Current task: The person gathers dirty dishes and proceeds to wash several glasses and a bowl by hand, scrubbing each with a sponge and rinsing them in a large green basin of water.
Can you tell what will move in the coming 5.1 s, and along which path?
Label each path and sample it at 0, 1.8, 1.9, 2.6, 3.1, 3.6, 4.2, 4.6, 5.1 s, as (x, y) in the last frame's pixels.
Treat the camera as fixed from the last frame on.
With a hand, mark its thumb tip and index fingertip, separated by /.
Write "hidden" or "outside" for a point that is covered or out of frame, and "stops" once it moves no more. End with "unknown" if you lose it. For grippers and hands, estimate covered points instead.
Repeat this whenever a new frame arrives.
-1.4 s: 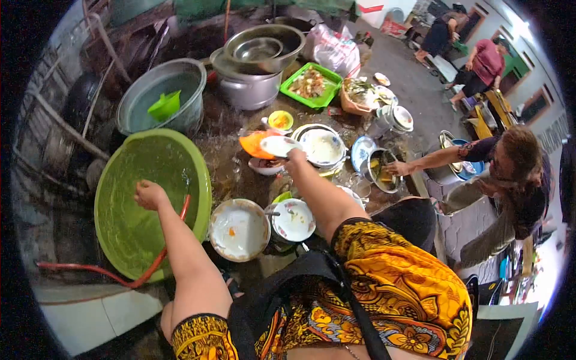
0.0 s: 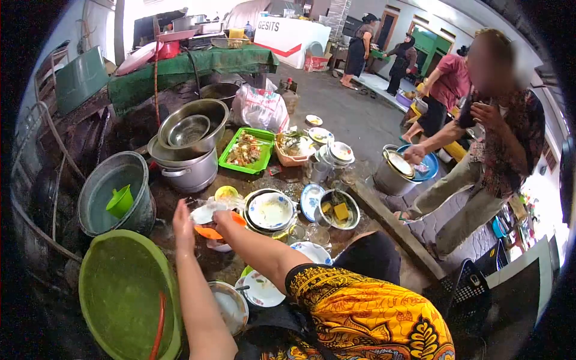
small white bowl with pink flowers: (209, 213) (281, 211) (281, 212) (267, 205) stops
clear glass mug: hidden hidden (348, 177) (348, 177) (347, 179) (346, 189) (245, 234) (234, 265) (260, 251)
left hand: (181, 206)/(181, 202) (167, 254)/(154, 254) (167, 253)/(155, 254) (163, 252)/(152, 254) stops
right hand: (214, 214)/(216, 207) (286, 224)/(286, 222) (285, 224)/(285, 221) (354, 194)/(358, 190) (347, 182)/(346, 187) (356, 188)/(355, 190) (259, 220)/(252, 222) (233, 258)/(237, 259) (294, 189)/(296, 182)

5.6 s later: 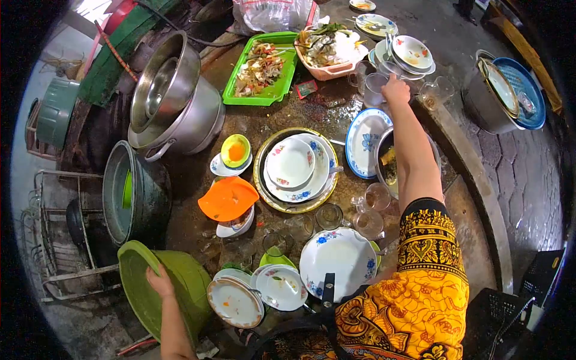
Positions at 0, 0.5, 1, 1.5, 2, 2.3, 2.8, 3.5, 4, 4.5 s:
pair of translucent plastic cups: (376, 88) (385, 96) (400, 94) (281, 173) (254, 200) (256, 199) (244, 203) (246, 224) (238, 235) (239, 237)
orange leaf-shaped dish on stacked bowls: (228, 198) (228, 198) (228, 198) (228, 198) (228, 198) (227, 198) (218, 187) (211, 181) stops
left hand: (159, 265)/(152, 267) (159, 265)/(151, 267) (160, 265)/(151, 266) (160, 266)/(151, 267) (175, 263)/(169, 254) (218, 242)/(220, 241) (216, 220)/(216, 219) (206, 216)/(208, 212) (198, 224)/(195, 218) (174, 275)/(154, 264)
right hand: (387, 82)/(392, 76) (397, 86)/(398, 84) (409, 97)/(413, 90) (294, 170)/(284, 159) (256, 200)/(252, 194) (260, 200)/(255, 193) (247, 204)/(243, 197) (248, 227)/(241, 221) (246, 239)/(238, 230) (366, 76)/(381, 75)

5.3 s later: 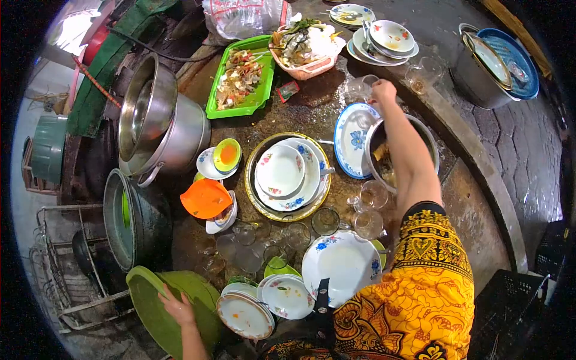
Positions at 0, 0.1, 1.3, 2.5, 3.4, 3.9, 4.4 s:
clear glass mug with handle: (360, 89) (374, 88) (429, 106) (397, 294) hidden hidden hidden
left hand: (181, 296)/(163, 285) (180, 295)/(163, 285) (179, 292)/(163, 283) (167, 325)/(167, 321) (153, 318)/(156, 311) (137, 321)/(145, 309) (157, 305)/(160, 300)
right hand: (375, 89)/(375, 86) (395, 85)/(393, 71) (446, 106)/(448, 103) (399, 313)/(400, 298) (241, 295)/(243, 292) (171, 302)/(172, 297) (206, 273)/(207, 275)

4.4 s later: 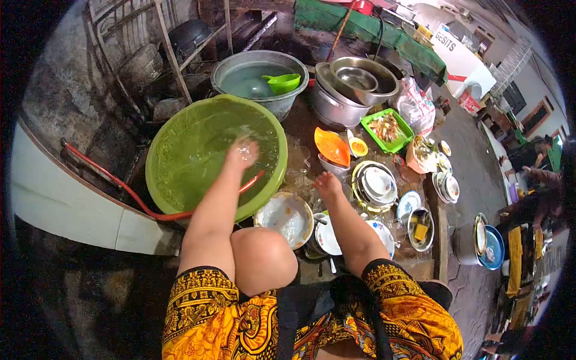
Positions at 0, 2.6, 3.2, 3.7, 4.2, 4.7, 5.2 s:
left hand: (238, 137)/(246, 139) (105, 98)/(91, 121) unknown
right hand: (328, 171)/(324, 172) (250, 190)/(251, 188) (254, 192)/(258, 192) (253, 191)/(256, 191) (254, 192)/(257, 192) (289, 196)/(284, 182) (419, 236)/(426, 232)

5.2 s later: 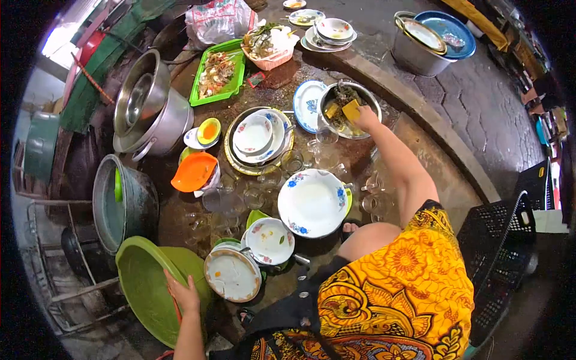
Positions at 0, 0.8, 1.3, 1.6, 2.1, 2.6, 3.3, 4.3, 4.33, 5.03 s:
clear glass mug with handle: (376, 206) (376, 206) (376, 206) (376, 206) (376, 206) (376, 206) (369, 208) (379, 210) (378, 210) (342, 206)
steel bowl of soapy water: (349, 111) (349, 111) (352, 116) (371, 126) (403, 155) (408, 163) stops
yellow sponge: (352, 111) (357, 117) (364, 125) (364, 125) (364, 125) (402, 168) (373, 202) (374, 207) (374, 206) (328, 186)
right hand: (354, 122)/(358, 108) (357, 120)/(360, 114) (374, 124)/(380, 123) (397, 137)/(399, 135) (417, 181)/(420, 180) (399, 177)/(403, 166) (378, 221)/(375, 211) (376, 217)/(379, 202) (376, 218)/(379, 202) (388, 224)/(386, 213)

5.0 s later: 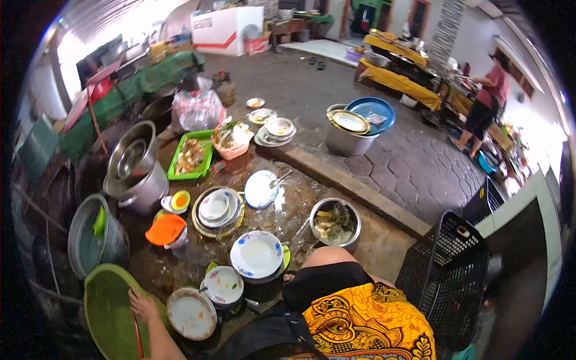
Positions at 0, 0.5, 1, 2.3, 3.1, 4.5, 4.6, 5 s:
clear glass mug with handle: (273, 240) (229, 217) (168, 273) (189, 270) (205, 273) (213, 261) (216, 265) (230, 303)
yellow sponge: (265, 236) (227, 214) (169, 273) (193, 264) (206, 250) (238, 275) (256, 252) hidden
left hand: (145, 299)/(132, 288) (192, 252)/(201, 249) (151, 273)/(164, 265) (160, 278)/(171, 271) (183, 279)/(188, 273) (187, 271)/(186, 265) (191, 272)/(189, 266) (217, 306)/(215, 304)
right hand: (306, 251)/(305, 244) (244, 235)/(235, 234) (174, 299)/(170, 295) (179, 290)/(176, 282) (171, 262)/(176, 262) (218, 276)/(214, 283) (244, 255)/(247, 258) (309, 243)/(312, 239)

